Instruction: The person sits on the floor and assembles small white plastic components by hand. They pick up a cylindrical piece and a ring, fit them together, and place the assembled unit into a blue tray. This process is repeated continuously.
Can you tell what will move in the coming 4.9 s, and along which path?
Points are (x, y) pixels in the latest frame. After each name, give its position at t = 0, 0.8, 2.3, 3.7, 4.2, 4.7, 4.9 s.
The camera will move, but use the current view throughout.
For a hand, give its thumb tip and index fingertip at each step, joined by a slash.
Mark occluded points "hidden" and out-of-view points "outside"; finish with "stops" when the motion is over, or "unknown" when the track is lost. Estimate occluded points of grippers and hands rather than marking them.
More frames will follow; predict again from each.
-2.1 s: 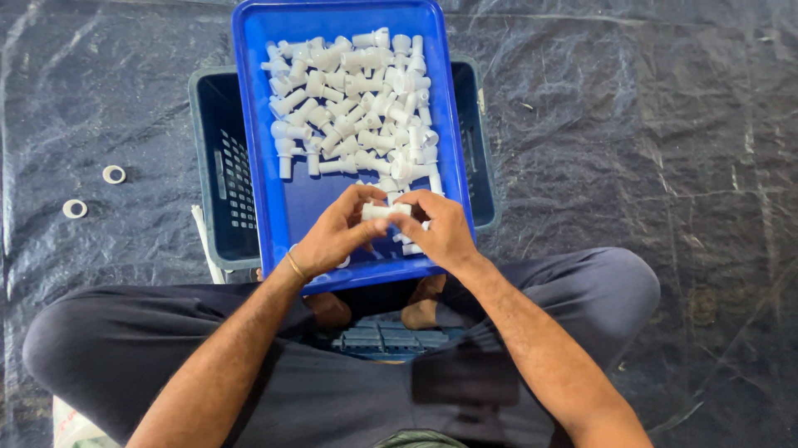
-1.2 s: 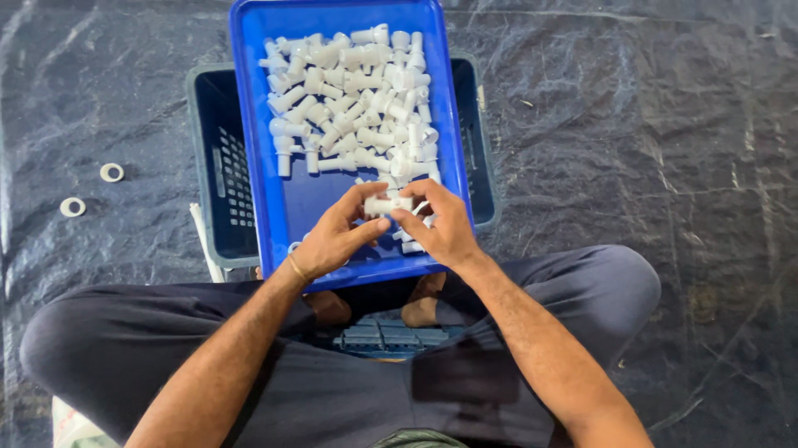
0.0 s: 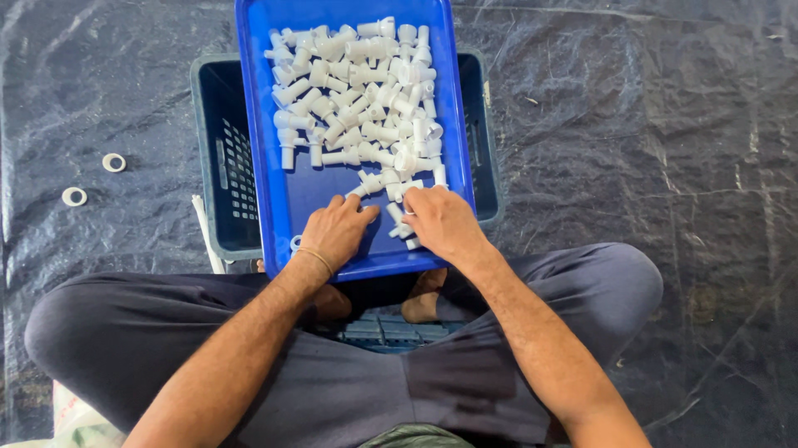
white plastic tap fitting: hidden (399, 208) (387, 199) (391, 208) (390, 213) (393, 226) (380, 212)
small white plastic ring: hidden (375, 200) (364, 188) hidden hidden hidden hidden
left hand: (361, 223)/(373, 212) (377, 196)/(380, 195) (366, 191)/(378, 182) (368, 191)/(378, 210) (368, 193)/(381, 216) (375, 206)/(377, 219) (362, 188)/(368, 208)
right hand: (406, 217)/(414, 205) (394, 222)/(393, 197) (399, 211)/(395, 192) (396, 214)/(396, 197) (395, 209)/(397, 198) (405, 203)/(406, 196) (398, 225)/(388, 196)

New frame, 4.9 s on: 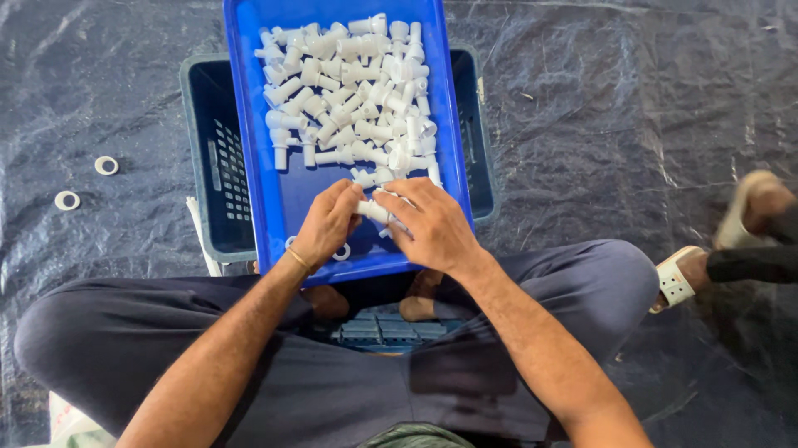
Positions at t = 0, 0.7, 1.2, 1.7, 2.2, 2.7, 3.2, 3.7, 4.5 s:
white plastic tap fitting: (375, 212) (380, 221) (374, 221) (370, 231) (386, 240) (371, 229) (385, 234) (489, 129) hidden
left hand: (357, 188)/(363, 207) (369, 203)/(369, 212) (360, 192)/(367, 214) (363, 207)/(362, 234) (373, 214)/(368, 228) (360, 208)/(358, 238) (373, 215)/(367, 220) (368, 204)/(370, 166) (361, 231)/(358, 219)
right hand: (393, 223)/(382, 195) (381, 219)/(393, 222) (390, 222)/(371, 199) (372, 253)/(366, 224) (386, 213)/(388, 237) (381, 244)/(356, 231) (383, 218)/(385, 228) (480, 141)/(486, 139) (392, 216)/(393, 182)

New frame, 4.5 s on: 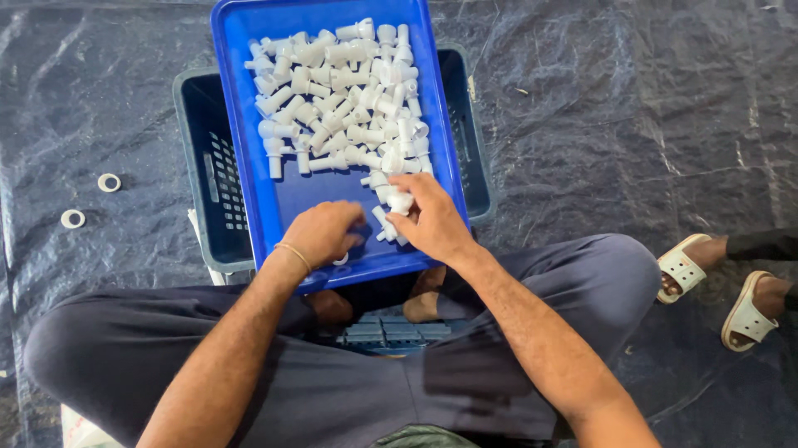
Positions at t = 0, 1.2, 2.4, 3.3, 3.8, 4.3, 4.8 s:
left hand: (361, 235)/(357, 222) (354, 193)/(364, 191) (354, 195)/(359, 193) (370, 203)/(376, 196) (367, 200)/(376, 192) (372, 203)/(383, 206) (372, 203)/(381, 205)
right hand: (389, 218)/(389, 184) (394, 213)/(393, 191) (389, 218)/(395, 192) (391, 209)/(397, 198) (393, 209)/(402, 192) (397, 210)/(406, 190) (399, 206)/(414, 182)

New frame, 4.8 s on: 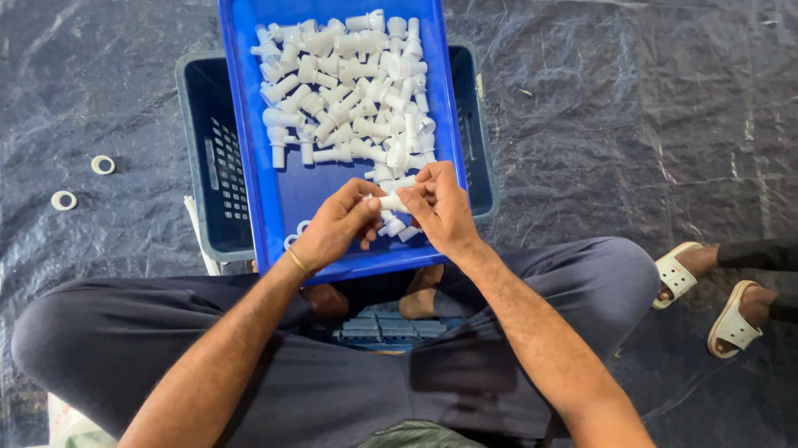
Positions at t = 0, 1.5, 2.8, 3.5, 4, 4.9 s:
left hand: (374, 198)/(383, 200) (378, 207)/(380, 195) (387, 217)/(384, 200) (388, 237)/(398, 215) (323, 229)/(320, 214) (360, 181)/(359, 174)
right hand: (400, 202)/(417, 178) (401, 198)/(409, 179) (397, 202)/(399, 200) (465, 154)/(479, 139) (378, 240)/(367, 224) (393, 220)/(387, 193)

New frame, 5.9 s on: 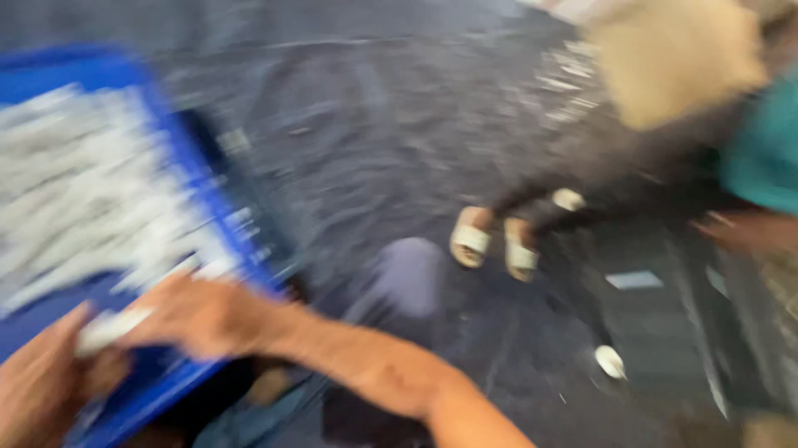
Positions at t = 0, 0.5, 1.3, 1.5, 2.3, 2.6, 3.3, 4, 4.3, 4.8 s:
white plastic tap fitting: (115, 327) (115, 311) (115, 312) (116, 319) (142, 317) (171, 301) (183, 300) (182, 299) (156, 304) (152, 294)
small white plastic ring: (110, 313) (77, 318) (79, 318) hidden hidden hidden hidden hidden hidden hidden
left hand: (138, 337)/(113, 289) (139, 289)/(141, 266) (116, 278)/(120, 264) (114, 274)/(122, 262) (97, 295)/(133, 288) (159, 309)/(157, 291) (152, 292)/(168, 290) (151, 299)/(165, 293) (124, 300)/(141, 298) (115, 296)/(132, 289)
right hand: (154, 328)/(107, 337) (122, 302)/(118, 292) (122, 343)/(128, 292) (124, 333)/(134, 301) (147, 334)/(128, 311) (178, 309)/(179, 299) (187, 317)/(177, 287) (194, 301)/(204, 277) (416, 210)/(426, 204) (402, 267)/(409, 251)

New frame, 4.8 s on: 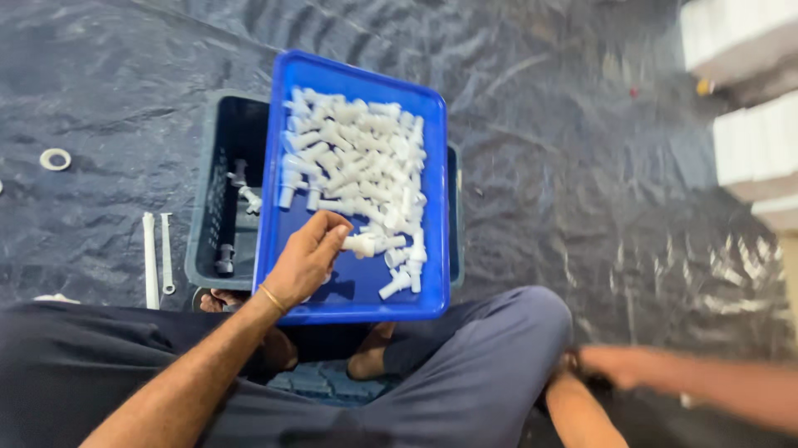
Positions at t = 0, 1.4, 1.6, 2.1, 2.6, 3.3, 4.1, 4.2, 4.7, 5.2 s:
white plastic tap fitting: (359, 244) (377, 274) (355, 281) (328, 254) (339, 248) (469, 221) hidden hidden hidden hidden
small white plastic ring: hidden hidden hidden hidden hidden hidden (345, 250) (356, 244) stops
left hand: (344, 232)/(349, 234) (361, 255)/(360, 267) (345, 255)/(349, 272) (332, 222)/(336, 225) (332, 247)/(337, 238) (347, 234)/(342, 216) (359, 253)/(349, 239) (370, 247)/(366, 231) (366, 239)/(373, 246) (366, 244)/(371, 239)
right hand: (508, 339)/(519, 331) (390, 332)/(420, 284) (356, 301)/(364, 272) (332, 265)/(329, 260) (350, 257)/(350, 249) (470, 222)/(480, 216) (381, 258)/(384, 232) (396, 255)/(393, 229) (395, 268)/(395, 239) (387, 266)/(398, 242)

